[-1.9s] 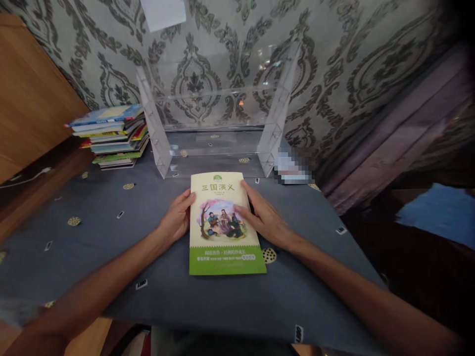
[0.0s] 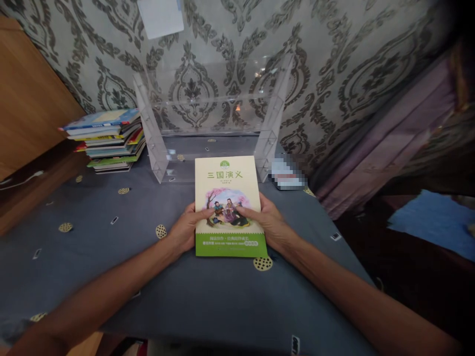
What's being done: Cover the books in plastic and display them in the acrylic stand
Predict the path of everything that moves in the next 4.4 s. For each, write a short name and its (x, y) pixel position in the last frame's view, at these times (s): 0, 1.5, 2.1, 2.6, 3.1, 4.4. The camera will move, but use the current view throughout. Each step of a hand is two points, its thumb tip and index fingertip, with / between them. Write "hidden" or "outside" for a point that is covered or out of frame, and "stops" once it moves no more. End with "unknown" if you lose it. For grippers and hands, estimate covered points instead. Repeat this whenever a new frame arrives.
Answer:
cream and green illustrated book: (228, 206) (229, 206) (228, 207) (224, 218) (226, 219) (227, 214)
left hand: (216, 209)/(214, 201) (198, 189)/(219, 191) (197, 189)/(219, 191) (193, 184)/(193, 177) (227, 205)/(221, 184) (198, 176)/(202, 178)
right hand: (235, 207)/(237, 191) (251, 187)/(240, 190) (251, 187)/(237, 189) (241, 194)/(231, 195) (241, 195)/(231, 197) (254, 187)/(236, 187)

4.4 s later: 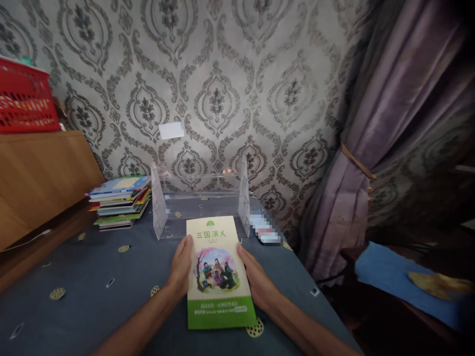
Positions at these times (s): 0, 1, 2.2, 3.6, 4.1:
cream and green illustrated book: (217, 270) (210, 242) (221, 154) (224, 144) (224, 144)
left hand: (192, 234)/(195, 235) (193, 235)/(198, 224) (192, 166)/(194, 156) (206, 141)/(208, 139) (206, 140)/(208, 144)
right hand: (234, 244)/(223, 243) (226, 232)/(218, 223) (240, 157)/(239, 149) (239, 137)/(239, 137) (240, 140)/(241, 149)

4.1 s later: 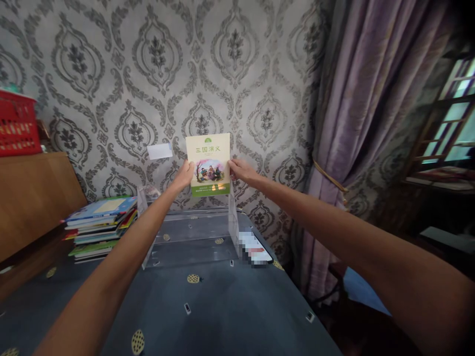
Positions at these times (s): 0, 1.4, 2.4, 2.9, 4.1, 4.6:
blue book with cream text panel: (102, 208) (102, 208) (102, 208) (100, 212) (74, 289) (100, 323)
left hand: (192, 162)/(195, 165) (197, 167)/(192, 170) (127, 210)/(116, 202) (114, 219)/(116, 214) (59, 331)/(89, 299) (93, 336)/(106, 312)
right hand: (224, 161)/(226, 169) (226, 164)/(226, 168) (228, 253)/(224, 251) (215, 274)/(211, 277) (212, 281)/(209, 289) (211, 283)/(208, 288)

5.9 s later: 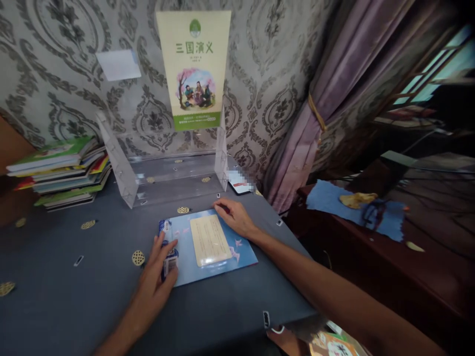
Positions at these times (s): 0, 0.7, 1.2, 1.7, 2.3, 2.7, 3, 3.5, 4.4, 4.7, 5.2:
blue book with cream text panel: (208, 243) (207, 241) (208, 239) (222, 253) (228, 254) (227, 251) (228, 249) stops
left hand: (174, 264)/(178, 243) (203, 243)/(201, 224) (211, 255)/(203, 227) (214, 228)/(219, 220) (229, 239)/(224, 219) (230, 238)/(227, 219) (227, 235)/(227, 220) (212, 236)/(214, 225) (196, 229)/(197, 226) (196, 229)/(198, 224) (195, 230)/(199, 221)
right hand: (215, 206)/(212, 208) (204, 229)/(194, 223) (204, 229)/(196, 222) (234, 248)/(230, 231) (248, 257)/(237, 242) (245, 259)/(234, 241) (244, 255)/(233, 240) (225, 229)/(219, 216) (197, 225)/(184, 215) (196, 226)/(186, 214) (197, 226)/(188, 213)

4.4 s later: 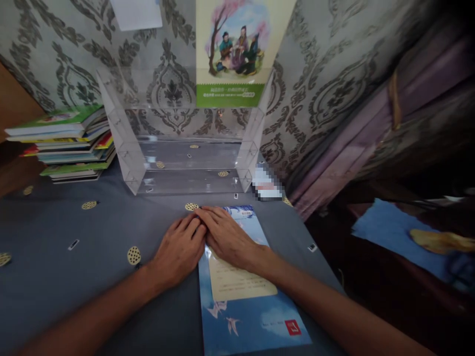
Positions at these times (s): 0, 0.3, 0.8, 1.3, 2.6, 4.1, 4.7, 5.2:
left hand: (204, 235)/(206, 231) (203, 235)/(207, 229) (202, 236)/(208, 225) (203, 235)/(208, 228) (223, 240)/(224, 222) (291, 328)/(288, 289) outside/(313, 344) outside/(288, 353)
right hand: (206, 230)/(191, 214) (204, 231)/(194, 214) (206, 232)/(197, 213) (208, 234)/(198, 216) (258, 210)/(242, 203) (254, 212)/(243, 203) (254, 213)/(242, 203) (248, 216)/(239, 204)

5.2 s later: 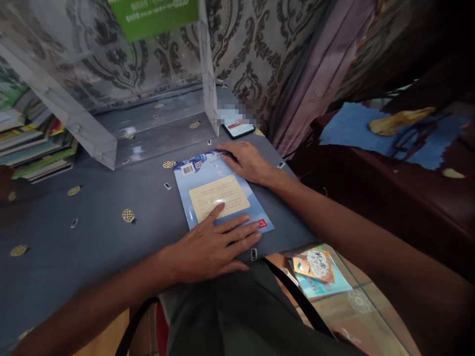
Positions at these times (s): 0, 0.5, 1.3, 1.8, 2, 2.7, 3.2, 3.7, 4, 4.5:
blue book with cream text panel: (218, 198) (218, 198) (218, 198) (218, 198) (218, 198) (220, 206) (219, 237) (208, 247) (185, 230) (159, 207)
left hand: (249, 270)/(260, 238) (199, 278)/(210, 255) (195, 279)/(204, 256) (195, 276)/(205, 256) (194, 274)/(204, 257) (220, 283)/(219, 233) (213, 270)/(214, 248) (177, 292)/(181, 264) (152, 271)/(143, 241) unknown
right hand: (222, 156)/(213, 149) (222, 157)/(214, 150) (187, 221)/(170, 212) (185, 189)/(173, 173) (197, 178)/(188, 162) (211, 177)/(210, 159) (225, 212)/(222, 184) (248, 250)/(229, 226) (243, 231)/(229, 224) (234, 219)/(227, 222)

